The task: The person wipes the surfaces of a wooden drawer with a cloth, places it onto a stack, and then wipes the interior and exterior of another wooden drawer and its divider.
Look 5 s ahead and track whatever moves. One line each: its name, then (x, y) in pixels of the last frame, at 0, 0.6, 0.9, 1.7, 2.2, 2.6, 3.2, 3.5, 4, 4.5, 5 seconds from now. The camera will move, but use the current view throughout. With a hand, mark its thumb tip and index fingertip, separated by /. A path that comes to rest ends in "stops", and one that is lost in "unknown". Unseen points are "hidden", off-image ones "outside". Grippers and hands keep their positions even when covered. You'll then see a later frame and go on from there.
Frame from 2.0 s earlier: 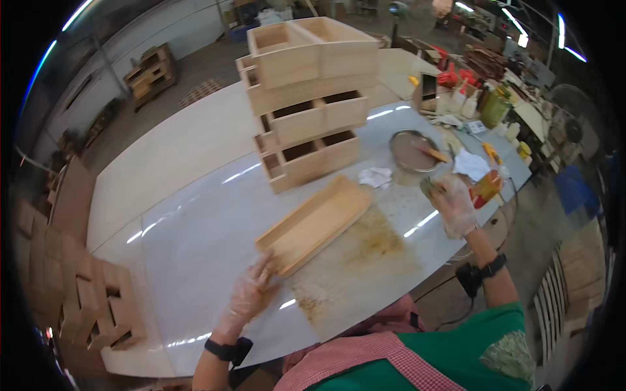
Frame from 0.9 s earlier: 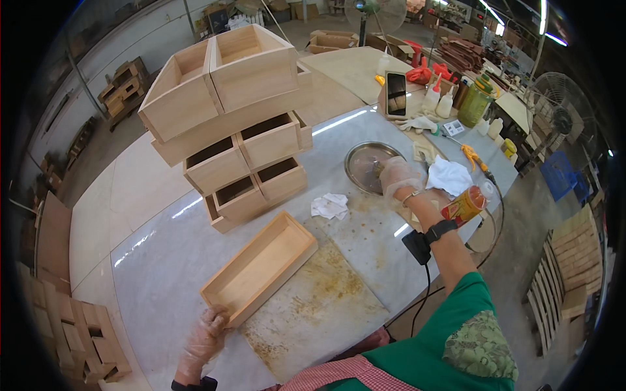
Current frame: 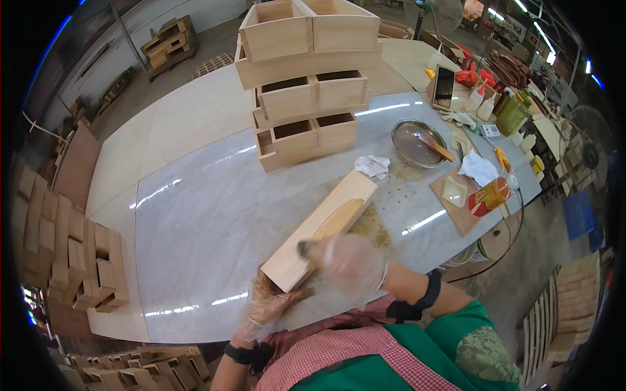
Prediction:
narrow wooden drawer: (320, 231) (318, 231) (321, 228) (318, 230) (318, 230) (320, 227) (325, 229) (324, 231) (324, 230) (319, 230) (303, 222)
stained greenish wiping cloth: (306, 249) (304, 227) (293, 235) (363, 188) (371, 186) (287, 271) (291, 240) (292, 258) (341, 207) (356, 189) (323, 194)
left hand: (304, 289)/(286, 263) (305, 285)/(285, 260) (307, 285)/(288, 257) (305, 284)/(287, 258) (306, 286)/(287, 256) (305, 285)/(285, 257) (311, 285)/(288, 257) (309, 285)/(294, 258) (308, 283)/(290, 254) (305, 283)/(287, 253) (309, 263)/(277, 195)
right hand: (326, 249)/(322, 242) (316, 242)/(307, 229) (312, 237)/(310, 229) (371, 198)/(368, 189) (368, 206)/(369, 192) (308, 272)/(309, 267) (304, 261)/(290, 253) (304, 267)/(295, 256) (343, 225)/(341, 217) (363, 194)/(365, 188) (355, 198)/(333, 168)

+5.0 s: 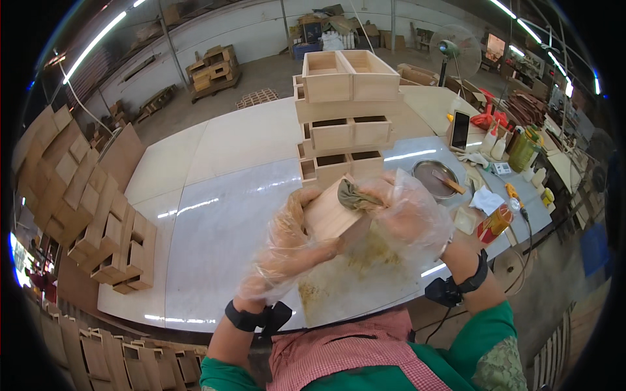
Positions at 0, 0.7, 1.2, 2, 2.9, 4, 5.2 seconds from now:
narrow wooden drawer: (337, 217) (339, 198) (344, 196) (348, 188) (345, 188) (339, 239) (334, 242)
stained greenish wiping cloth: (354, 196) (323, 177) (331, 157) (377, 164) (367, 156) (303, 251) (376, 216)
left hand: (338, 249)/(321, 195) (362, 217)/(345, 183) (360, 221)/(341, 184) (351, 219)/(333, 182) (353, 217)/(334, 180) (313, 286)/(298, 253) (318, 281)/(301, 258)
right hand: (375, 201)/(362, 178) (345, 186)/(338, 176) (343, 171)/(334, 164) (382, 173)/(382, 164) (378, 175)/(372, 159) (319, 253)/(322, 250) (385, 224)/(384, 220)

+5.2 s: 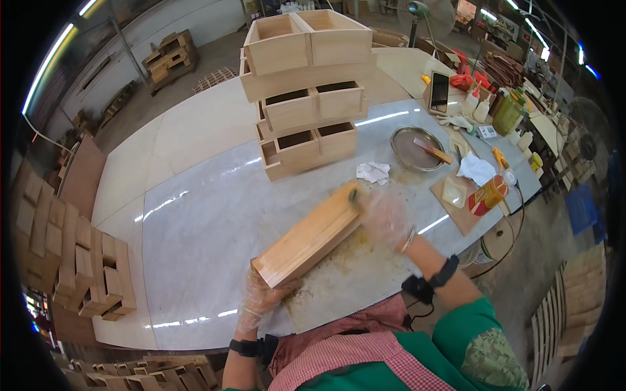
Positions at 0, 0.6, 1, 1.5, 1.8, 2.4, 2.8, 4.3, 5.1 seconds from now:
narrow wooden drawer: (311, 235) (319, 232) (316, 233) (318, 231) (325, 229) (317, 230) (311, 235) (335, 168) (335, 176)
stained greenish wiping cloth: (355, 198) (273, 259) (295, 221) (256, 261) (258, 280) (273, 272) (359, 185) (315, 200) (357, 134)
left hand: (300, 281)/(277, 258) (301, 287)/(282, 259) (303, 278)/(279, 253) (303, 281)/(286, 255) (294, 283)/(282, 266) (302, 280)/(281, 256) (298, 278)/(273, 249) (346, 204)/(323, 168) (348, 211)/(319, 171)
right hand: (367, 207)/(366, 202) (294, 255)/(294, 250) (307, 231)/(305, 225) (275, 270)/(263, 264) (280, 294)/(273, 288) (293, 272)/(294, 267) (369, 191)/(362, 179) (342, 208)/(326, 189) (365, 155)/(357, 137)

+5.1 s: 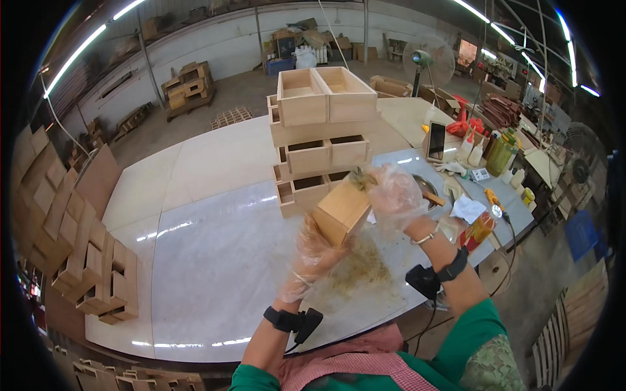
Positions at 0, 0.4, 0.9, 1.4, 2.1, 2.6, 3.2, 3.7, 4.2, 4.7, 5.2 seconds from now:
narrow wooden drawer: (342, 213) (349, 219) (352, 221) (331, 217) (330, 214) (336, 204) (318, 247) (323, 270) (313, 272) (323, 267) (322, 267)
stained greenish wiping cloth: (361, 179) (356, 172) (387, 175) (371, 228) (367, 171) (294, 221) (357, 249) (362, 241) (349, 226) (316, 245) (275, 274)
left hand: (351, 242)/(330, 208) (356, 248)/(340, 219) (359, 246)/(341, 223) (341, 238)/(322, 204) (337, 234)/(322, 198) (337, 241)/(321, 207) (296, 254)/(290, 248) (289, 320)/(258, 283) (307, 312)/(275, 275) (311, 308)/(285, 274) (310, 308)/(285, 273)
right hand: (367, 196)/(361, 182) (366, 188)/(361, 177) (388, 187)/(385, 177) (376, 229)/(370, 215) (374, 193)/(370, 185) (315, 238)/(307, 225) (364, 258)/(365, 247) (362, 254)/(363, 243) (340, 254)/(344, 244) (318, 265)/(317, 255) (288, 286)/(283, 279)

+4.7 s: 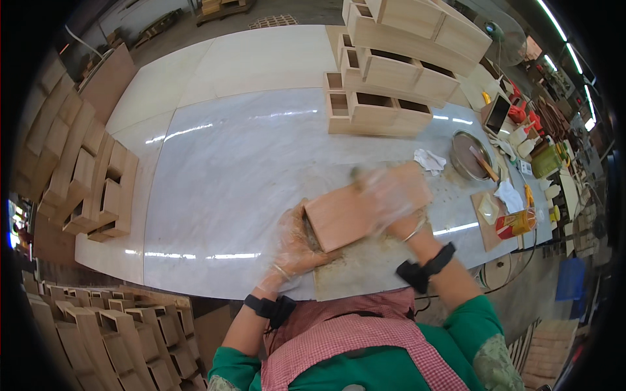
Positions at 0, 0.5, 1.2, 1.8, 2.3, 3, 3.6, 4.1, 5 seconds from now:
narrow wooden drawer: (364, 205) (367, 205) (356, 206) (359, 206) (352, 207) (347, 205) (349, 195) hidden hidden
stained greenish wiping cloth: (358, 177) (304, 202) (377, 203) (418, 175) (409, 175) (410, 172) (428, 173) (385, 216) hidden
left hand: (338, 251)/(316, 204) (337, 251)/(317, 203) (333, 254)/(310, 201) (333, 251)/(315, 209) (336, 250)/(317, 213) (336, 251)/(314, 209) (312, 227)/(283, 194) unknown
right hand: (355, 200)/(356, 189) (317, 219)/(313, 209) (386, 222)/(388, 219) (409, 190)/(415, 183) (401, 192)/(403, 184) (410, 187)/(415, 177) (422, 179)/(431, 162) (381, 198)/(376, 182) (371, 195)/(370, 175)

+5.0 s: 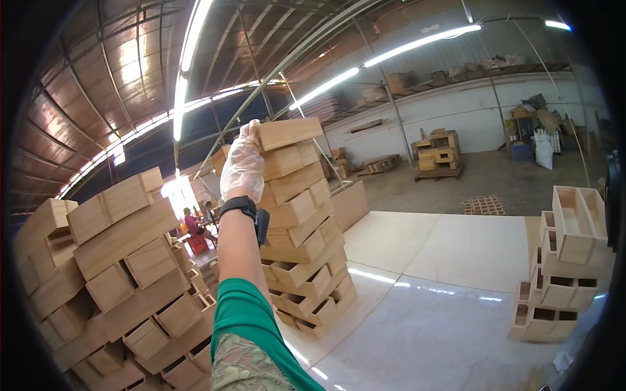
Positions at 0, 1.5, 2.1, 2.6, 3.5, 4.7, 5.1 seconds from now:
narrow wooden drawer: (286, 134) (271, 146) (284, 144) (324, 142) (324, 142) hidden hidden
side-by-side pair of wooden drawers: (579, 221) (579, 221) (579, 221) (579, 221) (581, 219) outside outside
left hand: (263, 154)/(260, 129) (249, 180)/(244, 177) (268, 145)/(260, 130) (276, 150)/(274, 123) (570, 230)/(563, 221) outside outside
right hand: (512, 390)/(520, 374) outside/(521, 376) outside/(522, 378) outside outside unknown

